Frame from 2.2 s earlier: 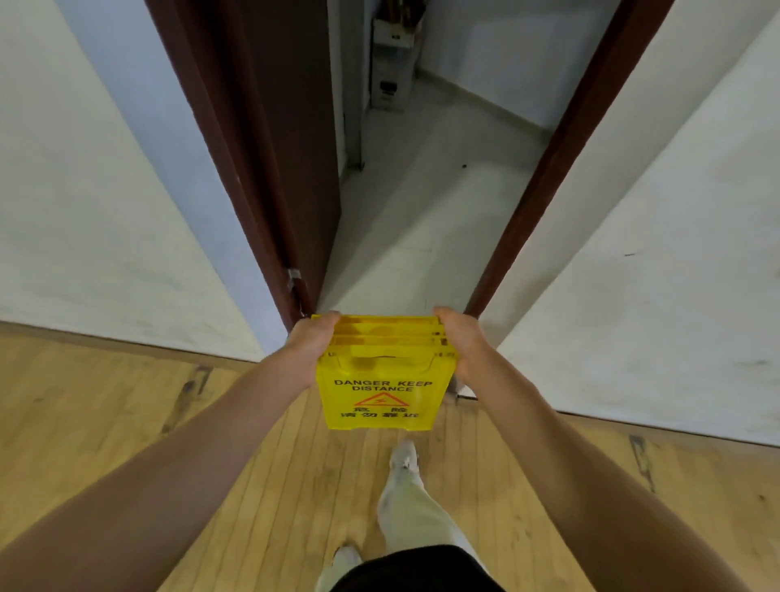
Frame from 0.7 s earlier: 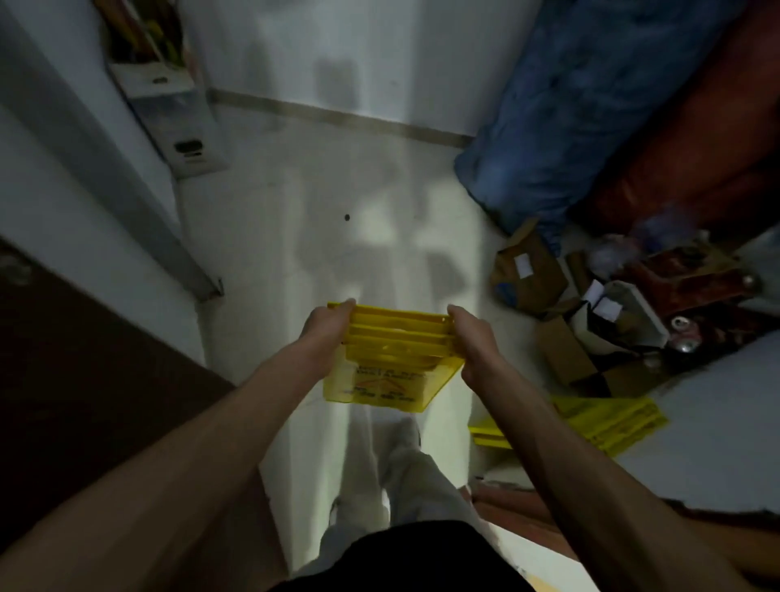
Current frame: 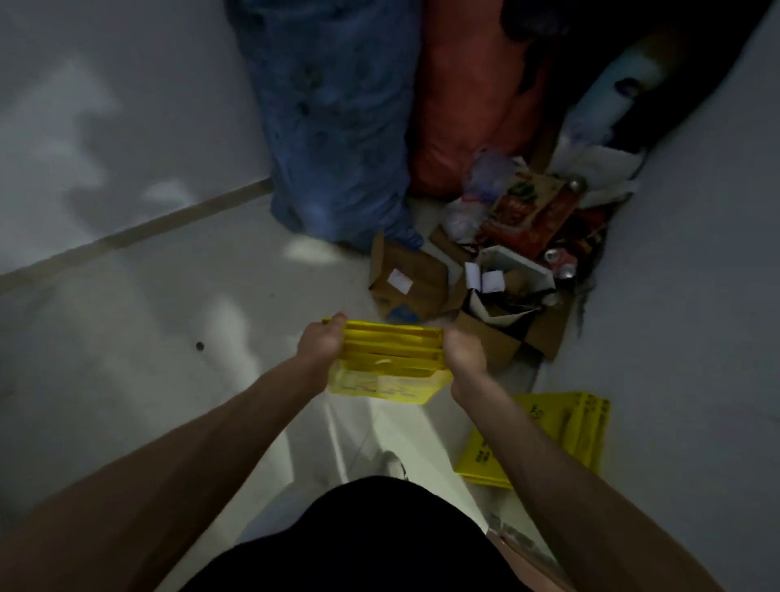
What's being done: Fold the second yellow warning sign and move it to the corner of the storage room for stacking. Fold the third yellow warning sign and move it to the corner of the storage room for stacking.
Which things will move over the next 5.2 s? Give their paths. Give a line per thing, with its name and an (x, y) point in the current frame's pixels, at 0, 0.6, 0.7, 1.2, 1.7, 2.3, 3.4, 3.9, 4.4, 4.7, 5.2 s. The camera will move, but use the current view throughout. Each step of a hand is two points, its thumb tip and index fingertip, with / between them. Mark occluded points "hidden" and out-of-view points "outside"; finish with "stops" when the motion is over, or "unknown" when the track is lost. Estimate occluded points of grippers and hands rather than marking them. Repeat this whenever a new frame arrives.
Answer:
folded yellow "Danger Keep Distance" signs: (389, 361) (483, 363) (492, 372) (496, 411) (494, 423) (516, 432) (516, 424) (506, 448) (506, 448) hidden hidden
left hand: (345, 307)/(338, 327) (506, 284)/(484, 282) (527, 295)/(505, 302) (551, 351)/(540, 347) (546, 377)/(532, 376) (580, 393)/(565, 398) (565, 390)/(568, 386) (572, 519)/(567, 532) outside unknown
right hand: (448, 321)/(439, 338) (551, 364)/(534, 373) (557, 381)/(539, 383) (534, 432)/(519, 430) (524, 453)/(517, 441) (552, 470)/(552, 465) (559, 464)/(542, 454) outside/(543, 582) outside unknown

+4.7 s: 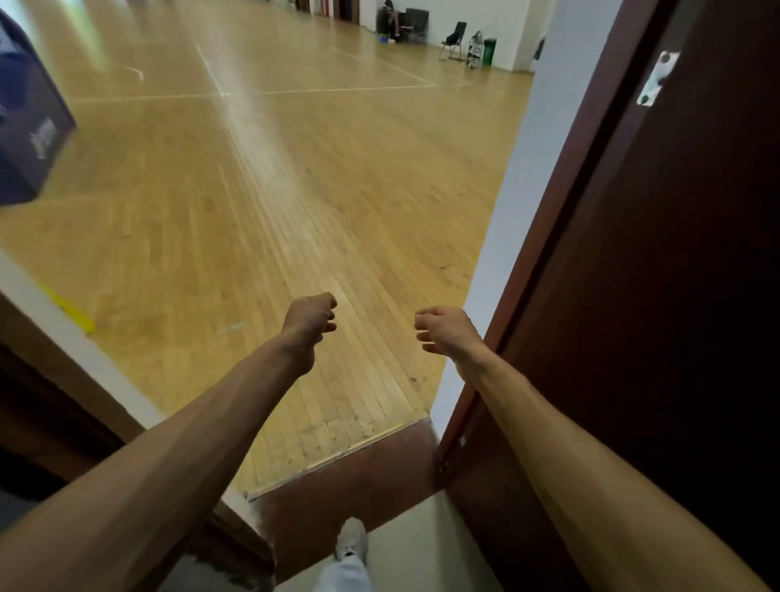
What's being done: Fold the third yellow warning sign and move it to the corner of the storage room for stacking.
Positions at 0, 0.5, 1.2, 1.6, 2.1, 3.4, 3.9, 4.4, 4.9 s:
yellow "Step Carefully" sign: (71, 312) (71, 312) (71, 312) (71, 312) (71, 312) (39, 311) (59, 334) (55, 333) outside
left hand: (332, 301)/(338, 306) (276, 215)/(280, 218) (195, 155)/(199, 156) (122, 165)/(124, 170) (15, 162)/(20, 163) outside outside outside outside
right hand: (417, 314)/(411, 316) (337, 216)/(334, 219) (238, 157)/(237, 164) (161, 158)/(160, 164) (61, 149)/(59, 148) outside outside outside outside

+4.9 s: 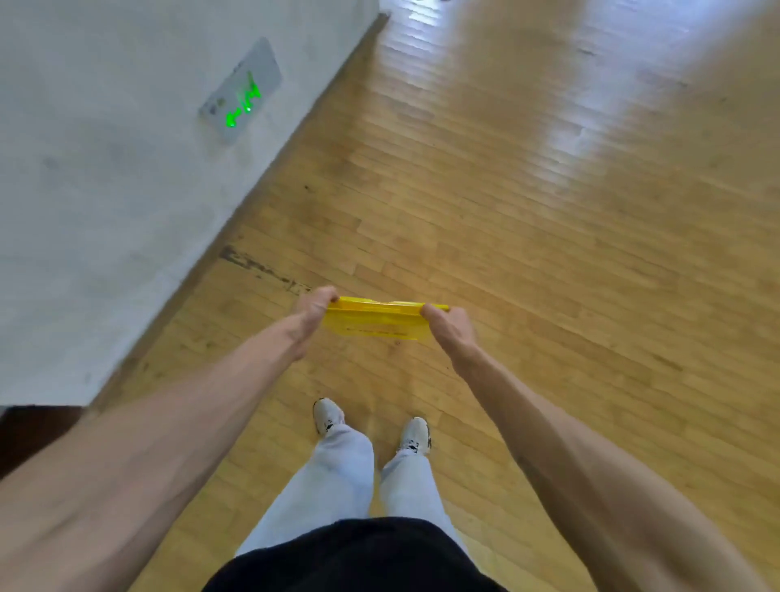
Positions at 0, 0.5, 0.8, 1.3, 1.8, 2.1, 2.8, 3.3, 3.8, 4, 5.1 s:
yellow "Step Carefully" sign: (380, 319) (159, 369) outside outside outside outside outside outside outside outside outside
left hand: (340, 292)/(338, 304) outside outside outside outside outside outside outside outside outside outside
right hand: (425, 308)/(428, 326) (63, 341)/(119, 360) outside outside outside outside outside outside outside outside outside

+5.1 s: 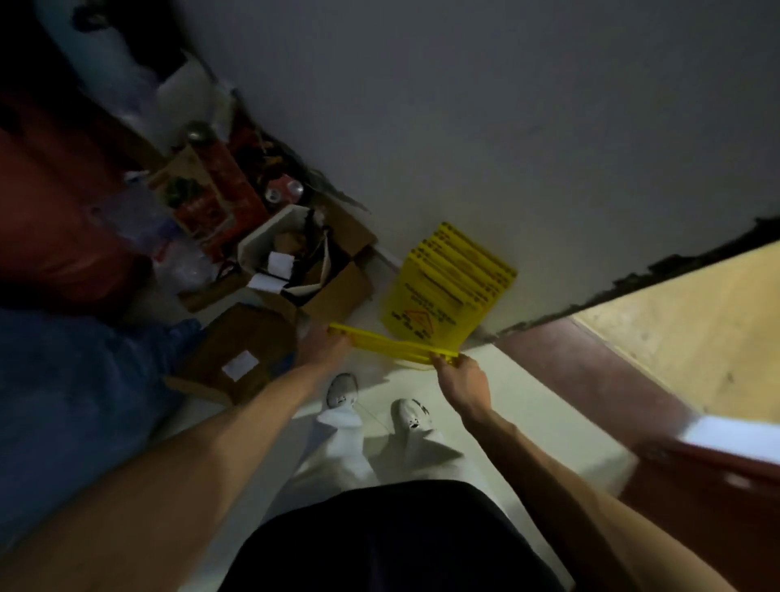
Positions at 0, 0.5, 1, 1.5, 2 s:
yellow "Step Carefully" sign: (392, 347) (398, 334) (417, 308) (427, 295) (450, 316)
left hand: (346, 337)/(343, 333) (360, 326)/(361, 320) (391, 292)/(398, 290) (409, 269)/(415, 272) (490, 292)/(499, 297)
right hand: (436, 353)/(442, 363) (432, 366)/(424, 366) (449, 338)/(446, 332) (464, 311)/(463, 309) (529, 336)/(523, 332)

